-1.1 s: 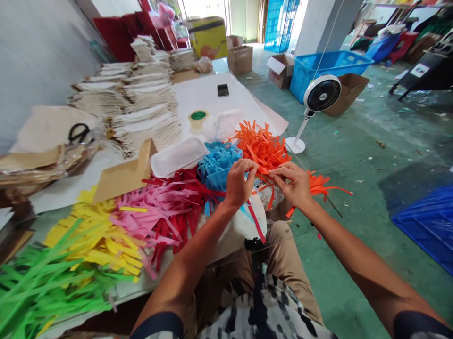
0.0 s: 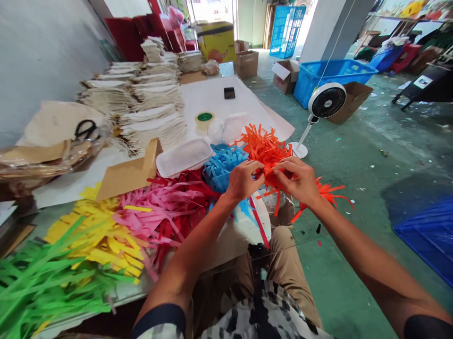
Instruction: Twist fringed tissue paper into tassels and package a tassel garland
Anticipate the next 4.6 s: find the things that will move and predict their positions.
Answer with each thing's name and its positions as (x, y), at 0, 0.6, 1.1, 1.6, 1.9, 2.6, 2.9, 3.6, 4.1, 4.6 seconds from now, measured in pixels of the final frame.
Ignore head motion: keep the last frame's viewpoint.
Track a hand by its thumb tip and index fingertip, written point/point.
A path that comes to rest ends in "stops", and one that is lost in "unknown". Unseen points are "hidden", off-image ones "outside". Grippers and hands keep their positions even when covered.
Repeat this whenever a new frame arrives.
orange tissue paper tassel: (324, 193) (324, 193) (339, 196) hidden hidden hidden hidden hidden hidden hidden
orange fringed tissue paper: (270, 171) (298, 150) (355, 196) outside (376, 263) (356, 275) (353, 262) (299, 231) (304, 227) (295, 229)
left hand: (261, 174)/(265, 172) (264, 166)/(264, 171) (297, 196)/(302, 195) (309, 201)/(309, 192) (340, 221)/(344, 214) (352, 245)/(354, 250) (349, 244)/(351, 246) (281, 214)/(287, 204) (302, 245)/(305, 235) (281, 240)/(286, 243)
right hand: (277, 171)/(273, 173) (330, 138)/(326, 141) unknown

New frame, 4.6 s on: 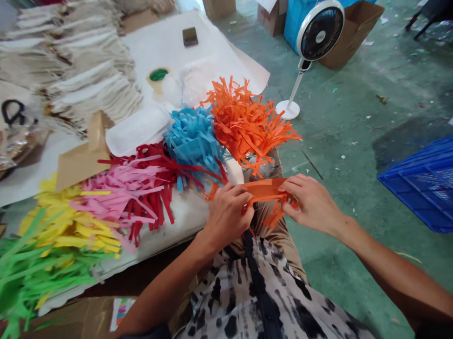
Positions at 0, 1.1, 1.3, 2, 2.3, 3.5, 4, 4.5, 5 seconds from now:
orange fringed tissue paper: (265, 190) (260, 188) (261, 188) (264, 186) (273, 184) (262, 188) (265, 191) (260, 191) (270, 188)
left hand: (250, 202)/(255, 205) (245, 187)/(244, 191) (248, 186)/(251, 178) (252, 189)/(260, 189) (254, 193)/(261, 192) (258, 210)/(262, 200) (256, 201)/(257, 201) (247, 193)/(246, 198) (253, 195)/(263, 189)
right hand: (284, 202)/(280, 196) (274, 184)/(282, 190) (275, 183)/(282, 189) (282, 183)/(282, 181) (335, 173)/(327, 167) (286, 201)/(274, 198) (281, 193)/(279, 194) (274, 187)/(281, 190) (286, 181)/(290, 177)

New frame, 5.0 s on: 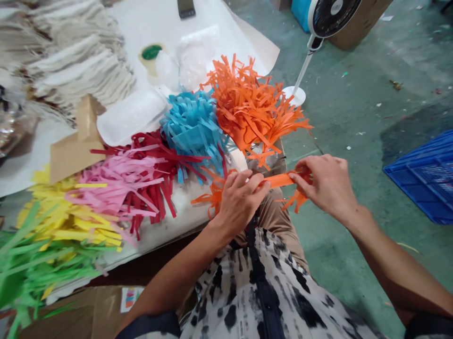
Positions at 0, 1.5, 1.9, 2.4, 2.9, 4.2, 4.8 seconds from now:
orange fringed tissue paper: (277, 181) (270, 188) (272, 187) (278, 187) (275, 197) (274, 189) (276, 192)
left hand: (259, 189)/(269, 182) (253, 187)/(251, 190) (259, 189)/(264, 186) (259, 194)/(267, 190) (263, 203)/(268, 200) (260, 197)/(273, 195) (267, 194)/(265, 196)
right hand: (294, 173)/(298, 169) (289, 185)/(292, 188) (287, 186)/(281, 183) (297, 195)/(286, 190) (291, 195)/(286, 195) (290, 195)/(280, 196) (289, 192)/(287, 193)

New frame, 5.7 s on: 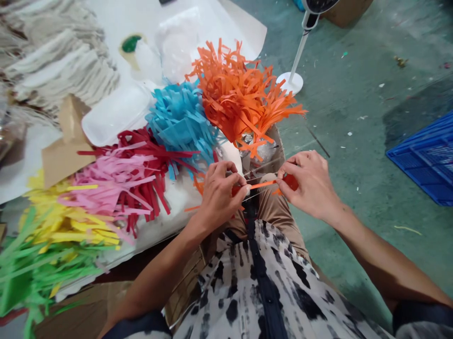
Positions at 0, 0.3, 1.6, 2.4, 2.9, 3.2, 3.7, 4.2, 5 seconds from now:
orange fringed tissue paper: (263, 185) (263, 185) (260, 264) (242, 249) (230, 240) (226, 234) (194, 215) (177, 225) (123, 224)
left hand: (244, 184)/(244, 188) (244, 186)/(258, 184) (276, 236)/(265, 212) (248, 227)/(241, 208) (240, 221)/(234, 211) (233, 210)/(228, 209) (152, 188)/(156, 182) (177, 205)/(178, 204) (109, 181)/(126, 186)
right hand: (282, 180)/(280, 181) (283, 177)/(280, 176) (282, 213)/(271, 215) (248, 204)/(238, 205) (236, 205)/(228, 209) (223, 206)/(223, 207) (210, 222)/(215, 229) (164, 196)/(174, 201) (137, 114)/(136, 111)

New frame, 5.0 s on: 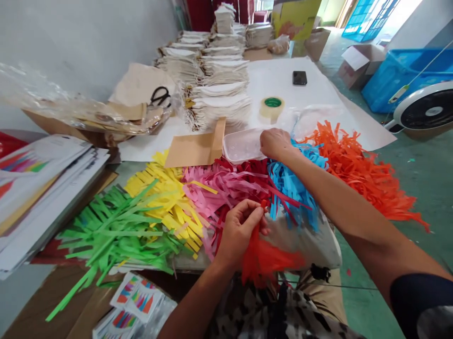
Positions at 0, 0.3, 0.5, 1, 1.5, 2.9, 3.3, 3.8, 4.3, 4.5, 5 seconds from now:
orange fringed tissue paper: (263, 254) (270, 265) (278, 275) (290, 285) (307, 289) outside outside (419, 215) stops
blue fringed tissue paper: hidden hidden hidden hidden hidden hidden hidden (309, 178) (304, 177) (301, 182) (299, 180)
left hand: (267, 208)/(265, 214) (278, 213)/(274, 219) (285, 217)/(280, 221) (290, 231)/(286, 228) (308, 256)/(309, 255) (385, 314)/(371, 334) (362, 274)/(358, 271) (300, 189)/(303, 185) (285, 180)/(294, 174) (281, 178)/(294, 176) (266, 166)/(276, 159)
right hand: (264, 149)/(262, 145) (269, 143)/(265, 141) (268, 138)/(265, 136) (301, 220)/(299, 218) (315, 256)/(315, 257) (426, 311)/(418, 312) outside (367, 228)/(364, 222) (342, 225)/(328, 220) (311, 190)/(300, 178) (321, 182)/(313, 180)

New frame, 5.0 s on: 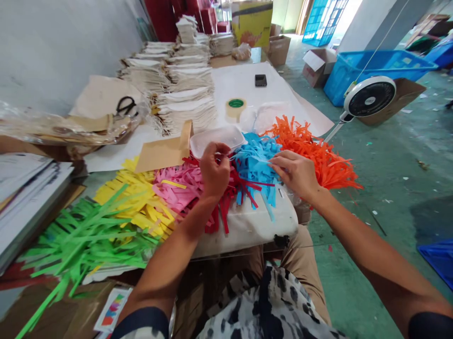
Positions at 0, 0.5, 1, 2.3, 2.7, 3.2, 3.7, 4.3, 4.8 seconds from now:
blue fringed tissue paper: (251, 165) (310, 143) (346, 237) (294, 222) (274, 232) (259, 235) (267, 229) (262, 226) (260, 225)
left hand: (224, 157)/(230, 150) (245, 176)/(256, 163) (375, 274)/(342, 238) (268, 224)/(273, 225) (255, 255)/(260, 258) (245, 262)/(232, 229) (259, 242)/(260, 238) (250, 225)/(247, 230) (246, 226)/(243, 228)
right hand: (270, 165)/(266, 165) (347, 142)/(339, 137) (357, 248)/(359, 243) (320, 231)/(316, 233) (292, 253)/(286, 253) (288, 253)/(282, 250) (288, 238)/(283, 235) (276, 222)/(284, 228) (275, 219)/(283, 221)

